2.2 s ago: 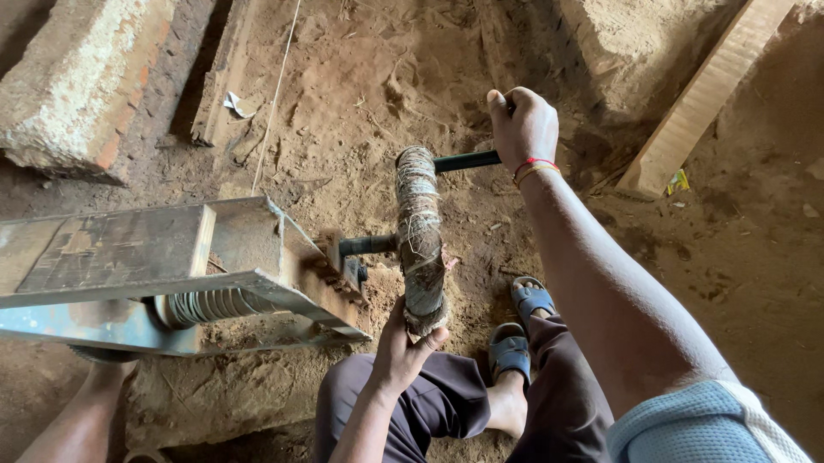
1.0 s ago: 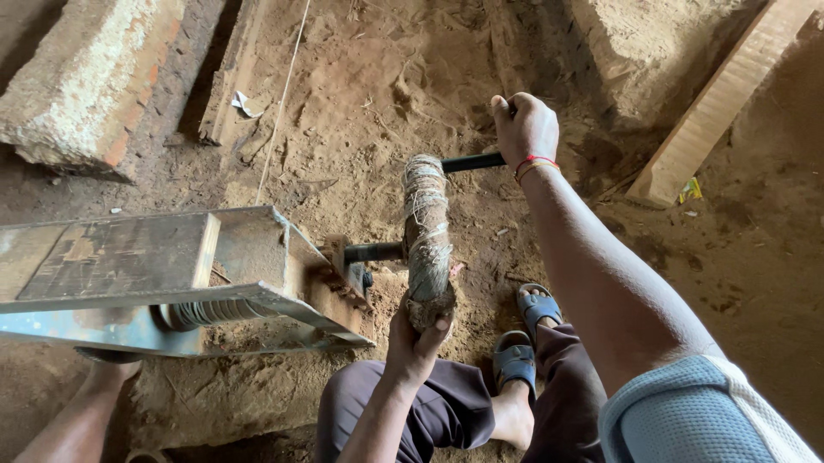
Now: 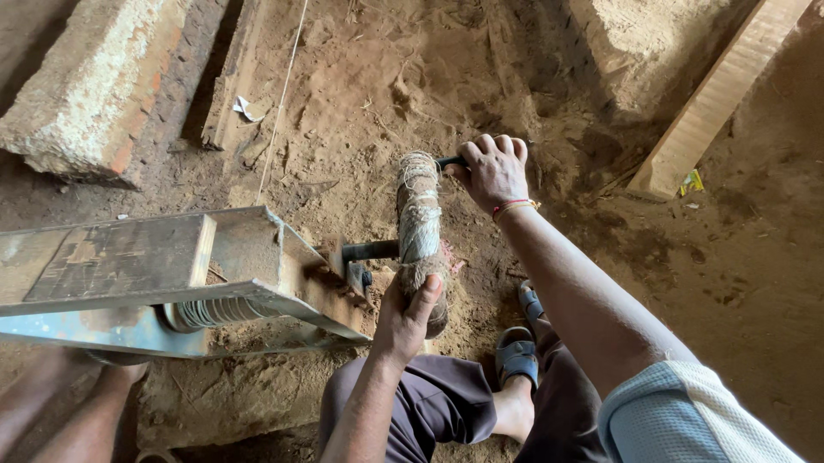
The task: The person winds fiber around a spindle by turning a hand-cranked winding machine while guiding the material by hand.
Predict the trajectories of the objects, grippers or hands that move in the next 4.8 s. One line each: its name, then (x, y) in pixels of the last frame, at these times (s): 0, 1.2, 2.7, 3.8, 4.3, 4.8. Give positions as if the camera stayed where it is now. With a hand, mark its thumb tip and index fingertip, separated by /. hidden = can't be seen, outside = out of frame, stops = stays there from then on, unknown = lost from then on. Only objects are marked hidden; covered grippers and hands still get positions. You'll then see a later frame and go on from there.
left hand: (433, 279)/(436, 276) (451, 245)/(388, 199) (438, 207)/(384, 165) (438, 176)/(417, 173) (432, 165)/(406, 166) (433, 252)/(400, 194)
right hand: (448, 167)/(462, 155) (447, 182)/(462, 174) (454, 227)/(464, 202) (455, 253)/(467, 237) (452, 255)/(467, 245) (453, 265)/(468, 249)

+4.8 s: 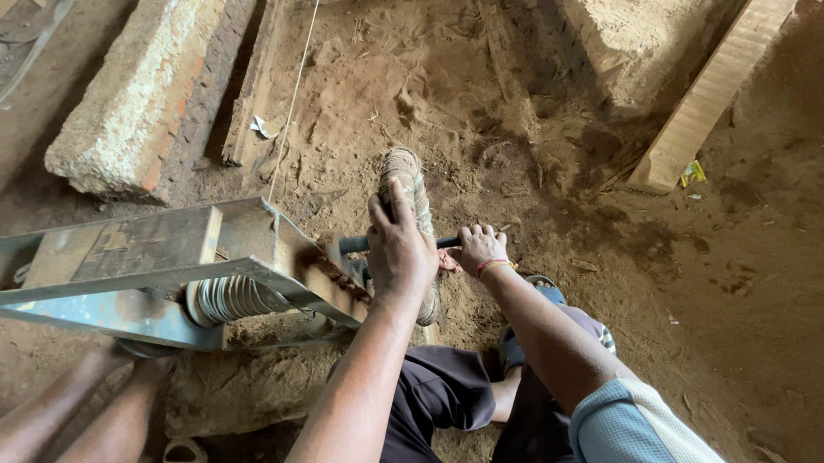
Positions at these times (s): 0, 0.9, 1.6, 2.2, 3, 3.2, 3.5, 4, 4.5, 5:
left hand: (418, 232)/(384, 179) (407, 206)/(384, 149) (406, 180)/(397, 165) (412, 170)/(401, 155) (411, 167)/(402, 158) (409, 151)/(399, 143) (424, 213)/(402, 162) (409, 191)/(402, 163) (413, 179)/(408, 154) (411, 174)/(399, 149)
right hand: (449, 253)/(463, 238) (448, 279)/(468, 269) (453, 301)/(474, 289) (458, 313)/(481, 301) (441, 327)/(451, 302) (434, 330)/(453, 304) (432, 333)/(454, 309) (429, 330)/(456, 305) (462, 319)/(478, 306) (479, 320)/(470, 299)

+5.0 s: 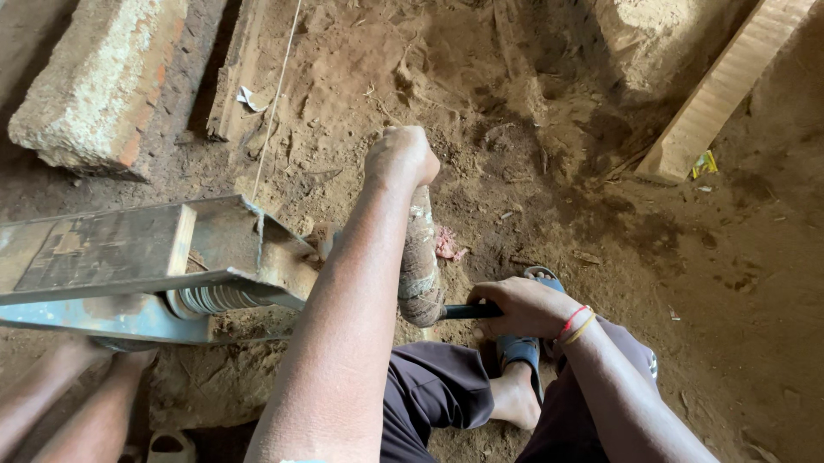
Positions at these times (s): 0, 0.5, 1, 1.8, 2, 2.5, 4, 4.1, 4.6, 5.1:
twine-wrapped crank wheel with metal handle: (418, 235) (418, 232) (417, 229) (414, 232) (410, 230) (409, 231) (403, 240) stops
left hand: (414, 169)/(402, 141) (416, 161)/(407, 144) (415, 157)/(407, 140) (426, 158)/(415, 153) (433, 131)/(416, 118) (415, 325)/(407, 269) (399, 276)/(405, 257) (402, 289)/(406, 261) (400, 319)/(408, 270) (402, 299)/(415, 277)
right hand: (483, 332)/(473, 308) (488, 325)/(470, 302) (486, 320)/(478, 284) (504, 282)/(507, 264) (499, 279)/(505, 262) (498, 269)/(505, 255) (490, 166)/(500, 171) (485, 166)/(495, 170) (482, 144)/(492, 152) (481, 128)/(492, 136)

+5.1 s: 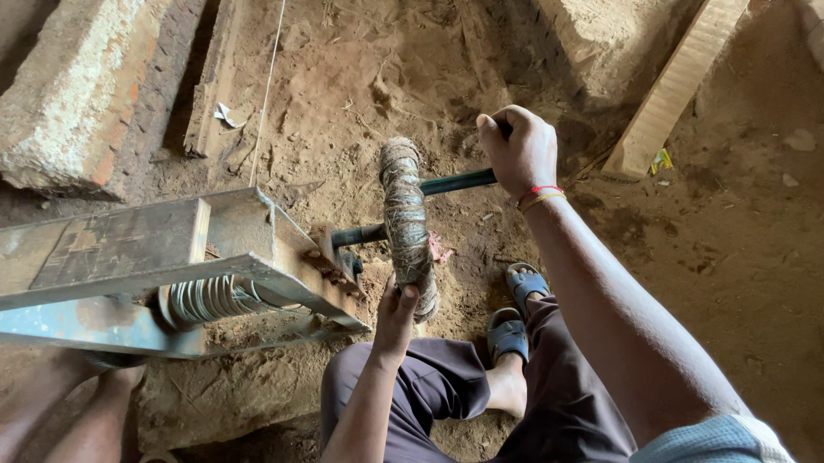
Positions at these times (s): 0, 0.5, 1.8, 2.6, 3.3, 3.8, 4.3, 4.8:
left hand: (411, 290)/(417, 273) (412, 305)/(410, 259) (422, 287)/(420, 260) (441, 284)/(386, 248) (451, 256)/(371, 217) (436, 235)/(380, 194) (442, 230)/(379, 188) (429, 214)/(386, 191)
right hand: (482, 120)/(490, 129) (476, 107)/(488, 117) (462, 84)/(480, 101) (429, 147)/(442, 137) (430, 149)/(443, 145) (431, 150)/(444, 131) (429, 272)/(421, 253) (434, 269)/(420, 265)

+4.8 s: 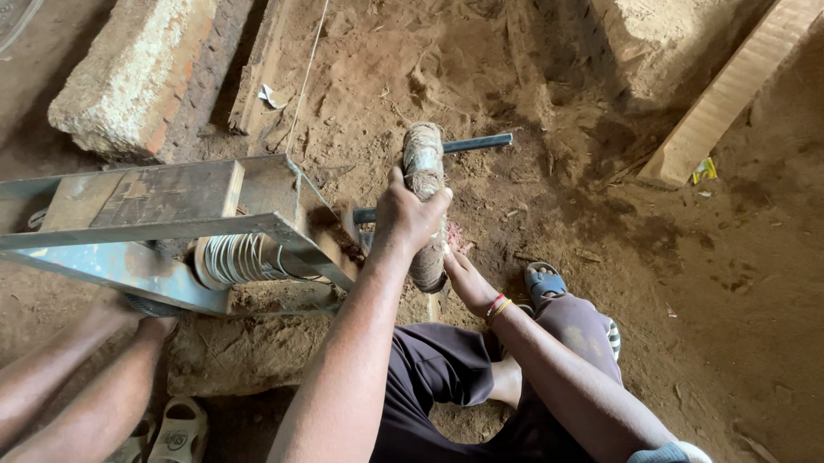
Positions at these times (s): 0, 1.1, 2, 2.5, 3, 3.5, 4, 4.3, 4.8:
left hand: (442, 193)/(405, 171) (443, 162)/(415, 157) (445, 144)/(433, 154) (449, 142)/(436, 150) (444, 135)/(436, 153) (455, 166)/(400, 115) (435, 172)/(413, 123) (437, 164)/(422, 134) (435, 156)/(420, 130)
right hand: (445, 251)/(434, 247) (432, 295)/(434, 256) (427, 277)/(436, 260) (435, 317)/(428, 255) (425, 313)/(429, 259) (419, 306)/(432, 258) (423, 293)/(428, 252) (441, 310)/(442, 253) (423, 305)/(428, 254)

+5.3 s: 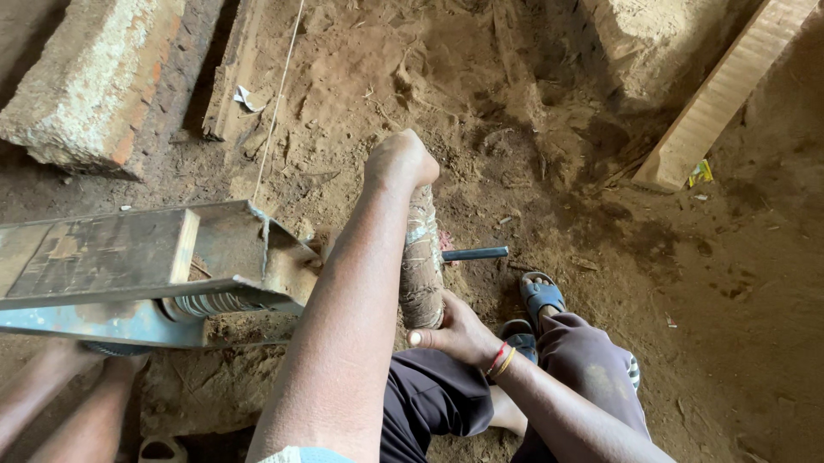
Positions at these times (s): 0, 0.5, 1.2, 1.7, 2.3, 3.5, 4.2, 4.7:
left hand: (416, 174)/(402, 151) (418, 173)/(406, 158) (424, 174)/(412, 172) (422, 174)/(408, 170) (435, 218)/(402, 147) (418, 189)/(402, 152) (409, 168)/(403, 156) (410, 163)/(398, 147)
right hand: (413, 341)/(408, 288) (421, 353)/(424, 283) (414, 341)/(414, 290) (419, 348)/(407, 289) (412, 330)/(408, 293) (460, 296)/(480, 306) (459, 317)/(481, 313) (461, 324)/(486, 319)

